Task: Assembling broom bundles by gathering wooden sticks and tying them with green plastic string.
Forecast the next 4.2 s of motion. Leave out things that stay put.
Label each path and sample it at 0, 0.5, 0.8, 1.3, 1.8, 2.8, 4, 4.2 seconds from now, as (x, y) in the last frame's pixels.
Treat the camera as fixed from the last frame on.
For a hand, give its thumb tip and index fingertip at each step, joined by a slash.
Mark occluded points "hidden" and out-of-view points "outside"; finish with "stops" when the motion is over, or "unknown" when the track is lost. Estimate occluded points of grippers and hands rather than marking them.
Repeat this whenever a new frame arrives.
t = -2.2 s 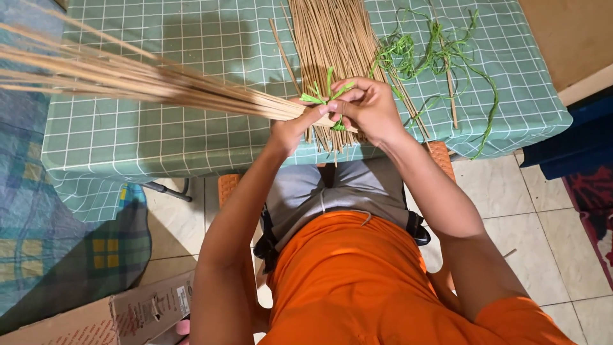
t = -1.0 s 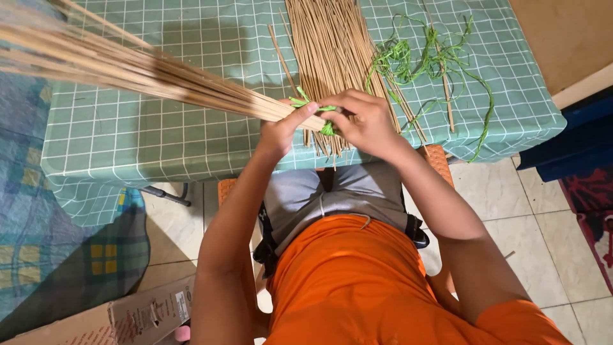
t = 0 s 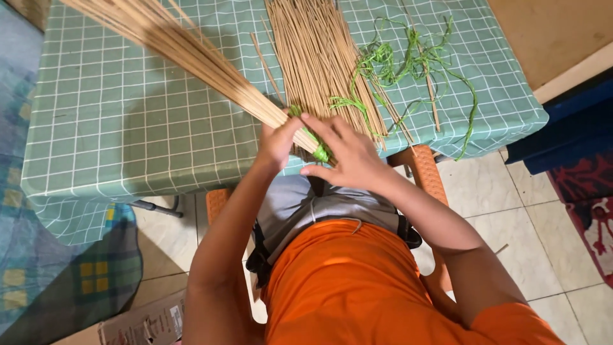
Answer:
stick bundle tied with green string: (201, 59) (350, 19) (388, 33) (375, 37) (372, 48) (371, 66) stops
left hand: (304, 121)/(297, 114) (295, 111)/(297, 97) (282, 106)/(287, 97) (278, 101)/(283, 98) (274, 100)/(278, 98) (286, 105)/(293, 103) (292, 103)/(300, 112) (305, 108)/(307, 113)
right hand: (303, 166)/(305, 116) (369, 113)/(373, 85) (392, 111)/(395, 85) (386, 113)/(388, 86) (382, 113)/(385, 90) (341, 144)/(333, 139) (337, 154)/(337, 151) (341, 149)/(341, 149)

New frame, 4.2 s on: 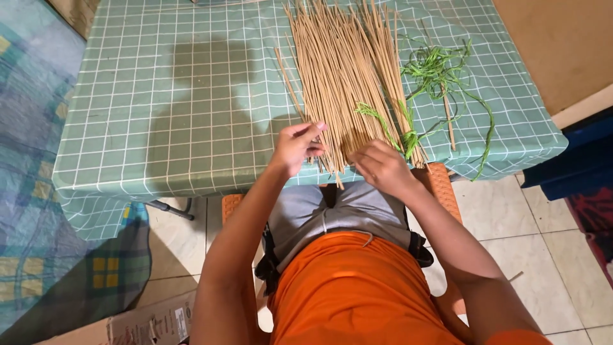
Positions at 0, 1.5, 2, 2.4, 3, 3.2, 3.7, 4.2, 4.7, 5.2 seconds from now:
small untied bunch of sticks: (314, 105) (304, 98) (299, 100) (311, 92) (289, 90) (290, 90) (310, 104) (317, 100) (287, 90) (294, 96)
left hand: (323, 121)/(324, 125) (302, 117)/(313, 121) (300, 117)/(310, 120) (315, 125)/(325, 128) (293, 115)/(303, 119) (293, 116)/(304, 120) (311, 123)/(323, 128) (318, 127)/(329, 136) (295, 115)/(306, 123) (305, 125)/(314, 125)
right hand: (355, 162)/(355, 162) (334, 183)/(331, 167) (361, 157)/(357, 158) (334, 186)/(333, 189) (344, 173)/(334, 167) (345, 169)/(343, 167) (347, 174)/(347, 177) (329, 199)/(336, 176) (357, 162)/(352, 157) (339, 190)/(338, 191)

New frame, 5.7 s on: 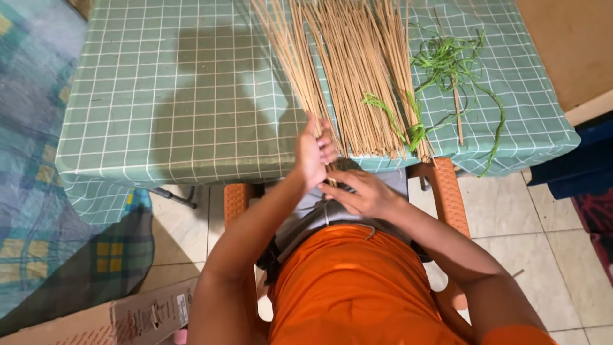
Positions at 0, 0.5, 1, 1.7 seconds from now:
small untied bunch of sticks: (301, 81) (282, 69) (300, 76) (282, 79)
left hand: (306, 112)/(328, 124) (293, 103)/(308, 122) (312, 112)/(322, 120) (308, 117)/(313, 118)
right hand: (329, 193)/(324, 183) (357, 162)/(343, 145) (361, 154)/(360, 154) (328, 185)/(332, 183)

